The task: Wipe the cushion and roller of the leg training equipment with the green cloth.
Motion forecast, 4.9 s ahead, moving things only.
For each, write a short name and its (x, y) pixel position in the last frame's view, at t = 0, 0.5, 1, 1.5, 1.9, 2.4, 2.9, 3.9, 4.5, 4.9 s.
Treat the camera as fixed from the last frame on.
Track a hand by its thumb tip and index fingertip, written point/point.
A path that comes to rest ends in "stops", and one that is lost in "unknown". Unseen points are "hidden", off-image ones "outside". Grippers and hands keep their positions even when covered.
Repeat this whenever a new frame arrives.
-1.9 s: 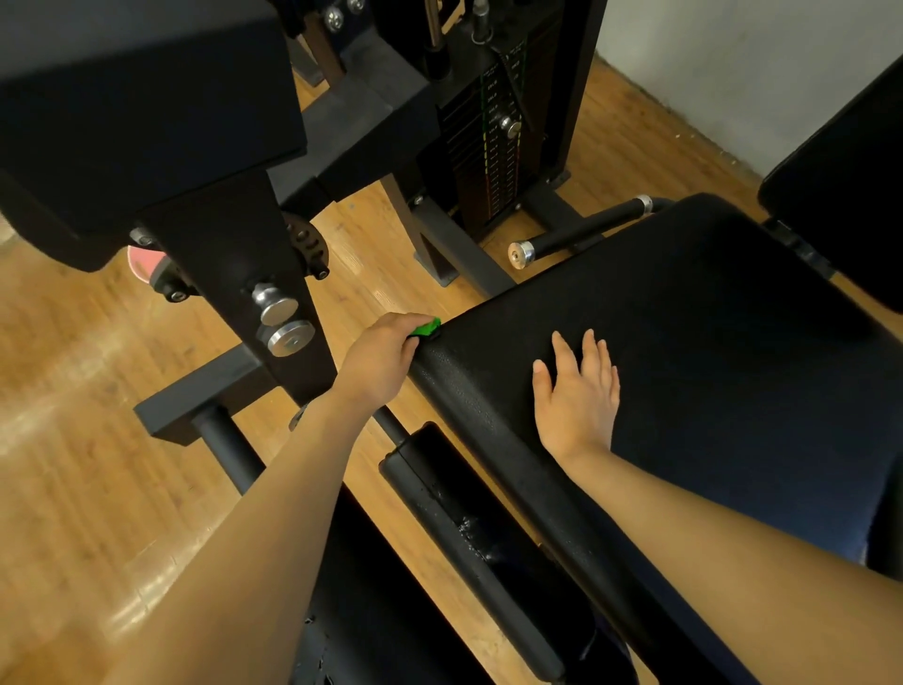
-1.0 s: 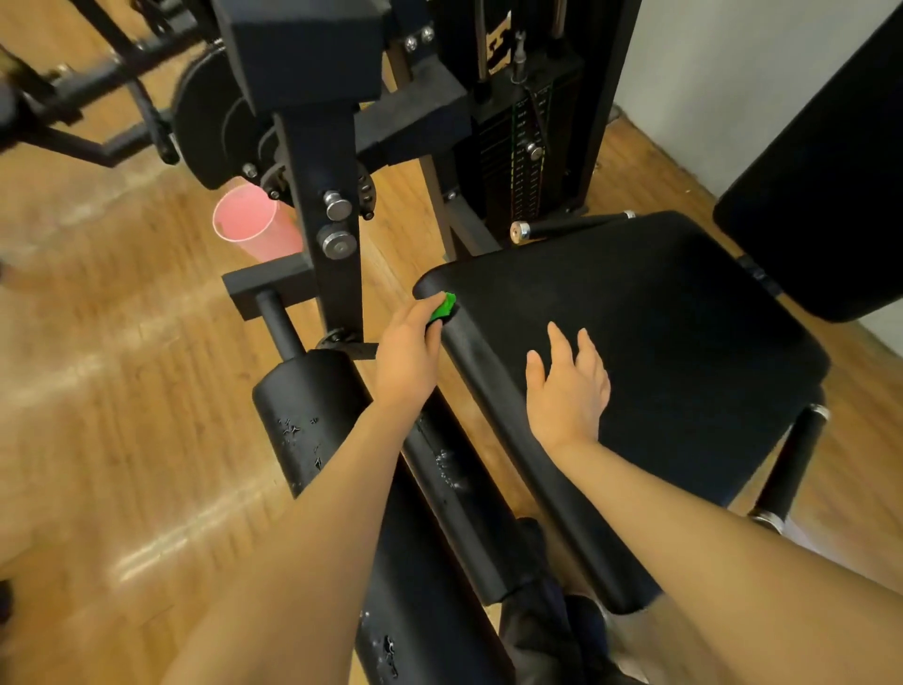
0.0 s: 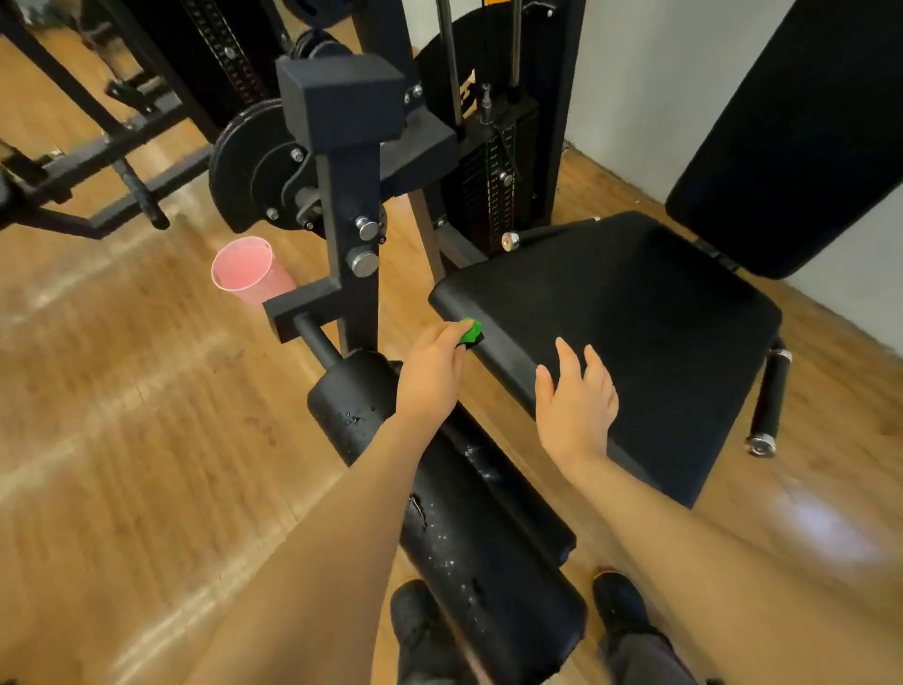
green cloth: (468, 335) (419, 377) (398, 443) (416, 456) (440, 469) (391, 398) (367, 386) (375, 417) (337, 394) (409, 465)
left hand: (458, 345)/(464, 319) (404, 383)/(419, 359) (385, 456)/(401, 431) (414, 473)/(428, 457) (427, 480)/(447, 473) (385, 407)/(401, 399) (360, 402)/(377, 384) (369, 441)/(389, 418) (340, 421)/(350, 391) (399, 491)/(424, 464)
right hand: (545, 367)/(563, 339) (479, 454)/(509, 426) (455, 554)/(487, 518) (468, 521)/(496, 504) (471, 520)/(493, 511) (471, 520)/(492, 510) (468, 517)/(493, 506) (483, 508)/(487, 505) (482, 509)/(483, 506) (477, 509)/(489, 500)

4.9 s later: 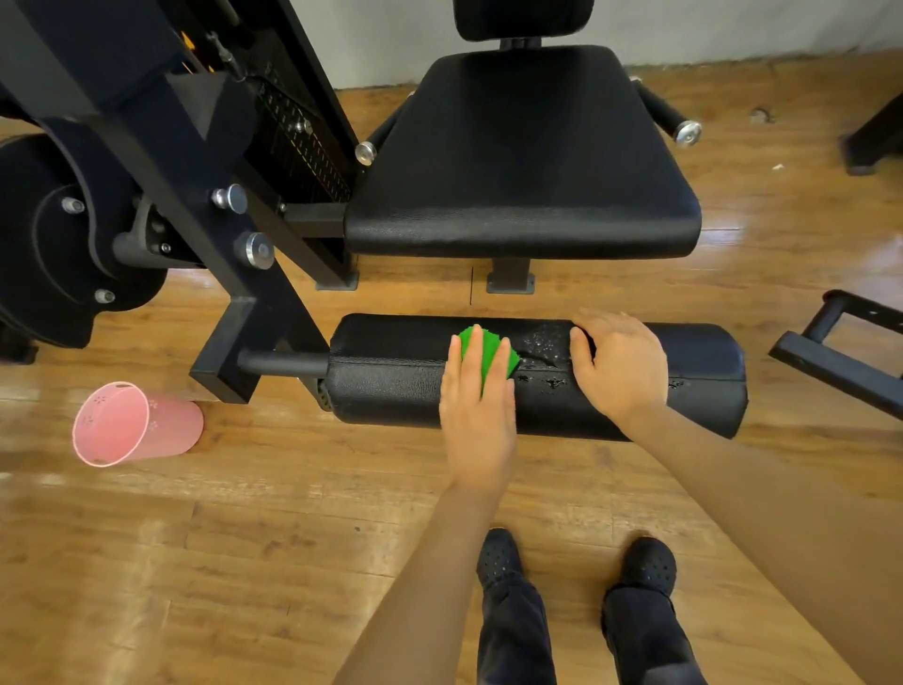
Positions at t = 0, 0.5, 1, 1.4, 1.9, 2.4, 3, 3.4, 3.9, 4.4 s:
green cloth: (488, 353) (464, 363) (566, 363) (611, 359) (509, 332) (682, 341) (495, 379) (618, 395) (604, 480) (531, 469)
left hand: (503, 378)/(498, 342) (398, 341)/(392, 325) (398, 342)/(392, 325) (399, 342)/(393, 323) (400, 342)/(391, 324) (399, 344)/(392, 323) (420, 365)/(413, 332) (434, 377)/(422, 341) (458, 467)/(450, 425) (449, 477)/(440, 443)
right hand: (577, 327)/(573, 319) (454, 381)/(464, 344) (565, 376)/(567, 340) (598, 357)/(611, 334) (495, 322)/(497, 309) (674, 329)/(679, 321) (476, 402)/(479, 361) (602, 412)/(609, 370) (593, 498)/(590, 456) (534, 503)/(522, 465)

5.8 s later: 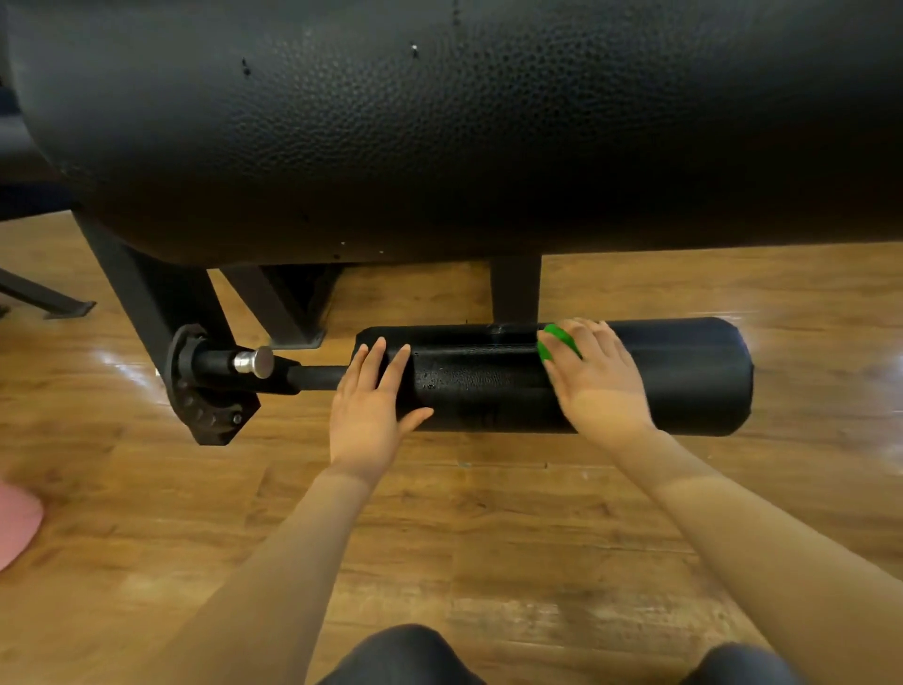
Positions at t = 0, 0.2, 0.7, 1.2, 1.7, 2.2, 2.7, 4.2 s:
green cloth: (557, 342) (612, 343) (501, 344) (699, 350) (480, 329) (552, 326) (578, 316) (501, 361)
left hand: (427, 402)/(399, 342) (427, 403)/(400, 344) (427, 403)/(400, 347) (426, 406)/(399, 351) (427, 408)/(400, 354) (426, 408)/(400, 354) (427, 408)/(399, 355) (428, 370)/(414, 338)
right hand: (550, 362)/(547, 334) (605, 358)/(608, 334) (495, 366)/(501, 336) (683, 365)/(693, 343) (474, 341)/(468, 311) (547, 323)/(550, 318) (559, 330)/(563, 315) (544, 350)/(555, 321)

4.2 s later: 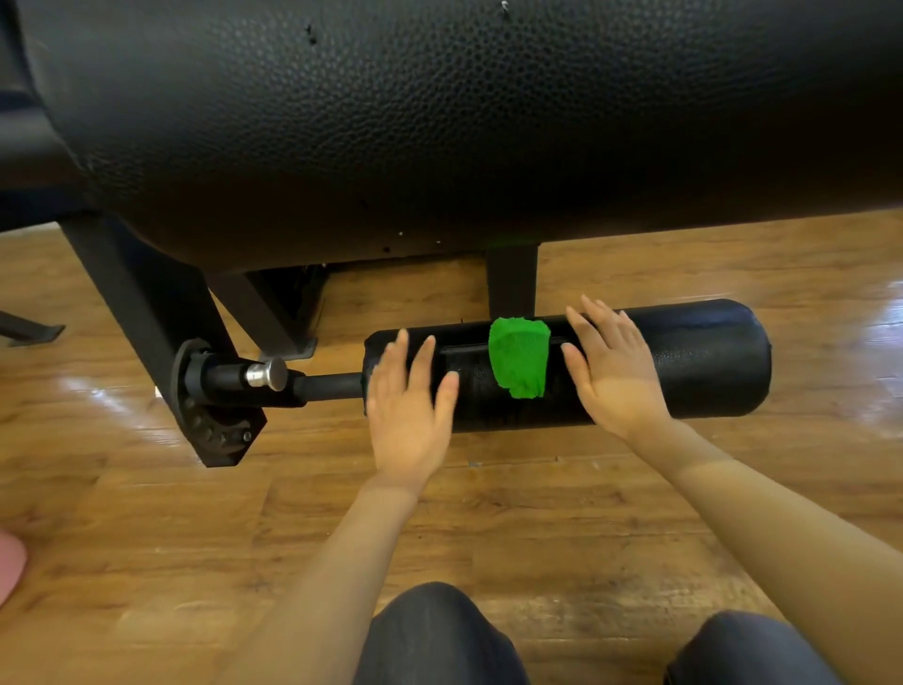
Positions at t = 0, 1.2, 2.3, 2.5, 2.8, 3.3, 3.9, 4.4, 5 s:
green cloth: (519, 356) (486, 355) (349, 461) (223, 487) hidden hidden hidden outside outside
left hand: (450, 371)/(429, 338) (504, 380)/(500, 345) (386, 470)/(373, 416) (249, 512)/(253, 407) unknown
right hand: (565, 341)/(570, 313) (568, 328)/(564, 305) (533, 432)/(525, 396) (588, 435)/(564, 371) unknown

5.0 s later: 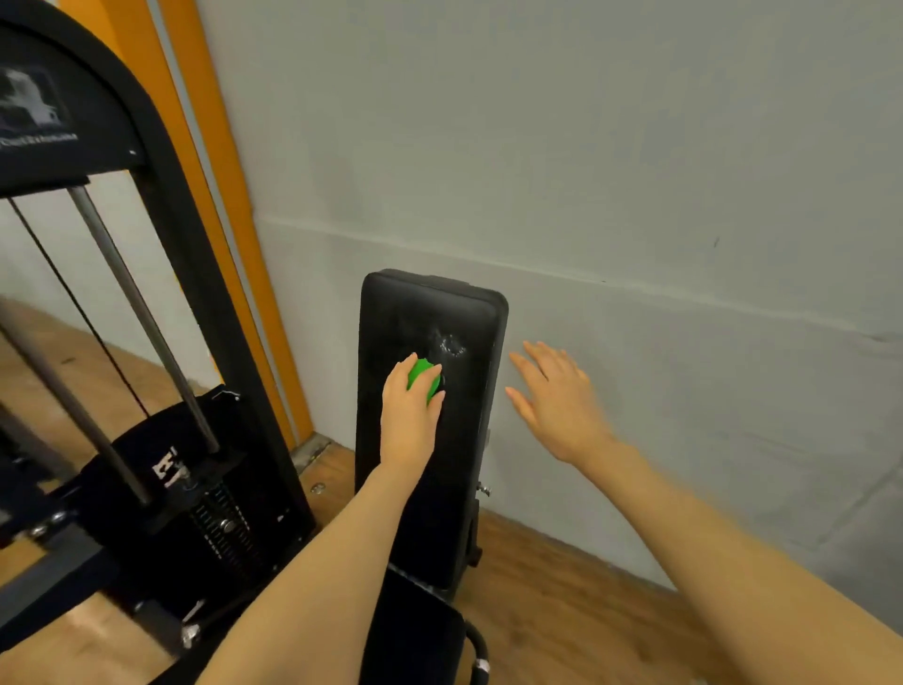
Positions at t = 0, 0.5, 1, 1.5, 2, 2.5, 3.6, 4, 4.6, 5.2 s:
green cloth: (423, 377) (385, 305) (380, 298) (389, 297) (397, 295) (439, 311) (412, 329) (440, 334) (405, 350) (385, 382)
left hand: (440, 395)/(436, 365) (400, 302)/(382, 288) (389, 287)/(362, 281) (373, 277)/(362, 272) (406, 292)/(390, 279) (447, 306)/(429, 289) (415, 319)/(395, 312) (446, 325)/(427, 317) (406, 343)/(388, 334) (383, 375)/(368, 370)
right hand: (511, 391)/(520, 373) (444, 276)/(438, 272) (405, 275)/(386, 277) (406, 272)/(385, 267) (407, 275)/(385, 271) (408, 274)/(387, 271) (402, 280)/(385, 270) (403, 283)/(387, 270) (400, 286)/(386, 274) (399, 321)/(374, 298)

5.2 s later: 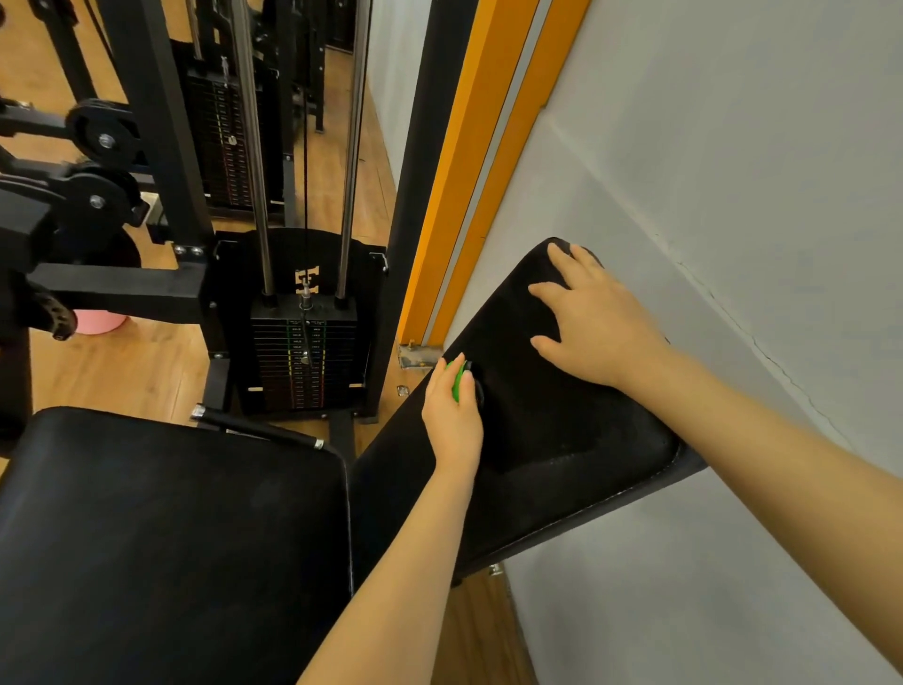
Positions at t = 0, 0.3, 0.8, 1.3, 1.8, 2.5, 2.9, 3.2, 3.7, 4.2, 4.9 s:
green cloth: (460, 381) (482, 312) (443, 364) (450, 381) (522, 418) (468, 478) (519, 449) (473, 480) (459, 463) (442, 467) (422, 440)
left hand: (464, 372)/(457, 350) (488, 302)/(482, 280) (447, 356)/(441, 337) (459, 386)/(453, 365) (534, 416)/(526, 377) (479, 486)/(470, 457) (533, 450)/(521, 417) (483, 480)/(475, 453) (465, 462)/(458, 433) (452, 465)/(442, 442) (432, 443)/(425, 422)
right hand: (529, 331)/(528, 276) (530, 332)/(529, 275) (531, 334)/(531, 276) (533, 337)/(531, 280) (574, 366)/(552, 332) (577, 370)/(557, 341) (575, 369)/(555, 338) (575, 370)/(554, 341) (501, 428)/(486, 391) (487, 431)/(470, 398) (466, 409)/(454, 372)

